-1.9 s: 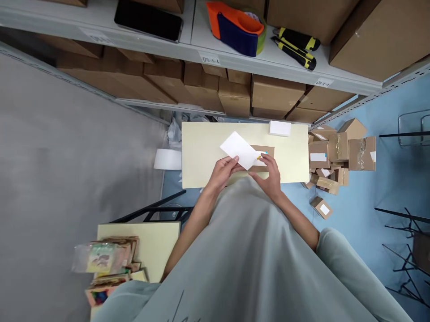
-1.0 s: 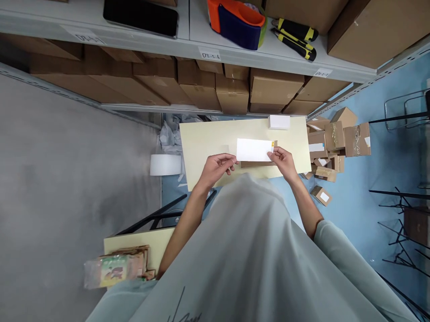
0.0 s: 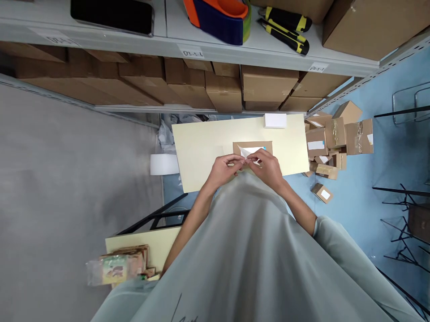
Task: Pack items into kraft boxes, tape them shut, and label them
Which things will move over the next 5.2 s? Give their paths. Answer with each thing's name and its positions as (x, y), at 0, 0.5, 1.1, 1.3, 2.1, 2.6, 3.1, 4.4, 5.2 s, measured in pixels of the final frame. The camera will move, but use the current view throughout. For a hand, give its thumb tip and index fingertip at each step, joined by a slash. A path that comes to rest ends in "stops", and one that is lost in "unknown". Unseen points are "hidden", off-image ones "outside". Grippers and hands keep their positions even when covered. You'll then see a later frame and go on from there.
white shipping label: (251, 154) (252, 152) (257, 153) (247, 158) (227, 149) (248, 147) (255, 146) (258, 149) (250, 147)
small taped kraft box: (253, 149) (253, 149) (253, 149) (253, 149) (253, 149) (253, 149) (253, 149) (241, 146) (241, 146)
white label backing paper: hidden (237, 153) (158, 140) (131, 130) hidden hidden hidden hidden hidden
left hand: (248, 162)/(245, 163) (229, 157)/(228, 157) (158, 143)/(151, 144) (141, 138)/(135, 138) (208, 152)/(219, 154) (241, 151)/(237, 152) (252, 151)/(246, 154) (235, 148)/(234, 137) (241, 151)/(240, 147)
right hand: (245, 160)/(245, 162) (264, 151)/(264, 154) (257, 154)/(260, 158) (249, 158)/(253, 162) (233, 163)/(239, 163) (253, 161)/(258, 158) (263, 148)/(264, 149) (265, 153)/(266, 157) (260, 154)/(259, 157)

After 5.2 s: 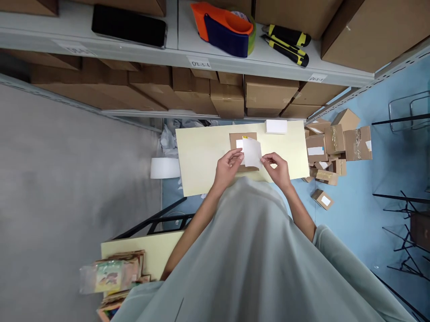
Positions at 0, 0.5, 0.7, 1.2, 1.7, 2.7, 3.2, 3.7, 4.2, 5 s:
white shipping label: (252, 152) (239, 168) (238, 165) (244, 155) (243, 152) (244, 152) (244, 152) (243, 151) (243, 154) (247, 160)
small taped kraft box: (242, 148) (242, 148) (242, 148) (242, 148) (242, 148) (242, 148) (242, 148) (242, 148) (242, 148) (245, 161)
left hand: (243, 156)/(242, 152) (244, 169)/(239, 159) (240, 164)/(235, 158) (237, 155)/(236, 158) (236, 153)/(237, 156) (237, 152)/(234, 151) (244, 178)/(243, 164) (245, 158)/(241, 144) (244, 174)/(240, 159) (225, 167)/(234, 171)
right hand: (261, 158)/(261, 161) (251, 174)/(249, 175) (252, 170)/(250, 172) (252, 155)/(253, 158) (252, 154)/(251, 156) (251, 154)/(251, 155) (249, 174)/(245, 165) (244, 153)/(245, 140) (249, 166)/(247, 155) (251, 150)/(258, 144)

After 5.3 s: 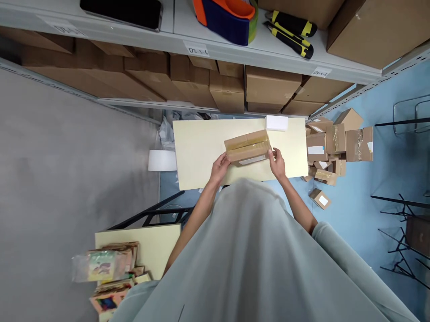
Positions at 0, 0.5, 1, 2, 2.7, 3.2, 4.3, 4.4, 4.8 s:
small taped kraft box: (248, 148) (250, 150) (251, 151) (247, 158) (247, 150) (252, 150) (260, 149) (257, 149) (262, 155)
left hand: (231, 157)/(229, 152) (233, 156)/(231, 148) (238, 164)/(231, 150) (237, 175)/(231, 161) (230, 156)/(228, 151) (230, 156)/(230, 151) (245, 160)/(246, 151) (247, 163)/(248, 154) (239, 160)/(236, 151)
right hand: (269, 150)/(270, 151) (268, 155)/(265, 158) (263, 159)/(271, 148) (266, 170)/(264, 160) (266, 151)/(265, 150) (271, 151)/(270, 151) (273, 157)/(267, 154) (273, 158)/(266, 156) (282, 157)/(279, 154)

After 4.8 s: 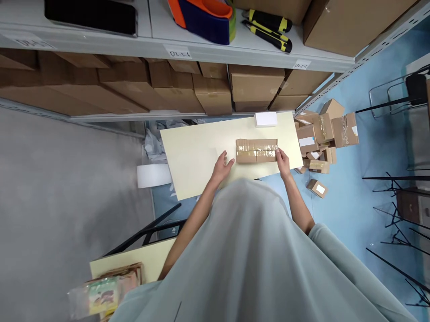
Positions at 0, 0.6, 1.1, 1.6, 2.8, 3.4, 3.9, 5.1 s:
small taped kraft box: (257, 151) (278, 163) (319, 172) (345, 167) hidden hidden hidden hidden
left hand: (235, 159)/(230, 151) (259, 163)/(258, 158) (308, 171)/(304, 167) (336, 171)/(331, 167) (230, 154)/(230, 158) (201, 169)/(196, 166) stops
right hand: (277, 150)/(273, 148) (294, 174)/(294, 168) (330, 183)/(326, 181) (354, 173)/(351, 171) (266, 137)/(261, 137) (92, 36)/(98, 21) (99, 36)/outside (104, 29)/outside

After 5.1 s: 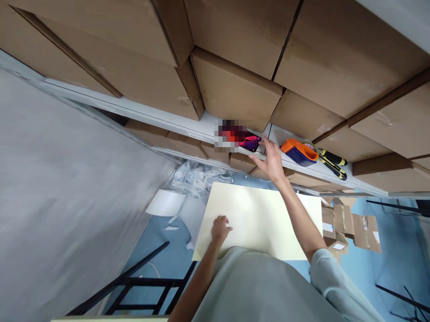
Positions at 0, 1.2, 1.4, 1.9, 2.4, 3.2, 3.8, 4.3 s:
left hand: (229, 228)/(227, 224) (230, 228)/(228, 223) (230, 227)/(228, 223) (231, 227)/(228, 223) (231, 227)/(229, 222) (234, 229)/(233, 224) (230, 309)/(232, 307) outside
right hand: (251, 153)/(259, 133) (246, 153)/(261, 130) (247, 152)/(261, 130) (249, 148)/(262, 129) (250, 147)/(262, 128) (258, 238)/(255, 233) (240, 303)/(235, 299) outside

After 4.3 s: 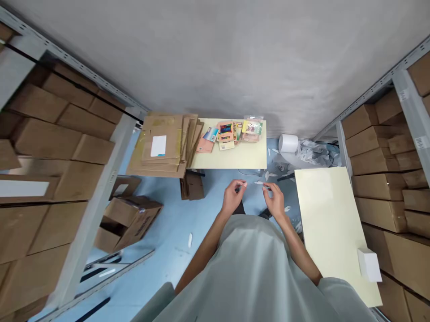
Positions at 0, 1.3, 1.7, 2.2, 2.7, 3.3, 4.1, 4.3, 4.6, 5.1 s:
yellow and red cartoon booklet: hidden (232, 131) (229, 129) (247, 154) (302, 203) (349, 235) (362, 226) (363, 218) (365, 217) (372, 233)
left hand: (245, 183)/(243, 187) (222, 145)/(223, 136) (219, 144)/(221, 139) (237, 154)/(240, 158) (297, 201)/(291, 197) (348, 238)/(337, 226) (363, 215)/(349, 211) (363, 210)/(351, 207) (362, 209)/(352, 206) (376, 226)/(361, 221)
right hand: (264, 188)/(261, 186) (230, 138)/(230, 141) (230, 137)/(232, 141) (246, 166)/(247, 172) (296, 221)/(290, 218) (351, 248)/(343, 247) (368, 233)/(355, 236) (372, 230)/(355, 230) (377, 232)/(358, 228) (381, 247)/(366, 240)

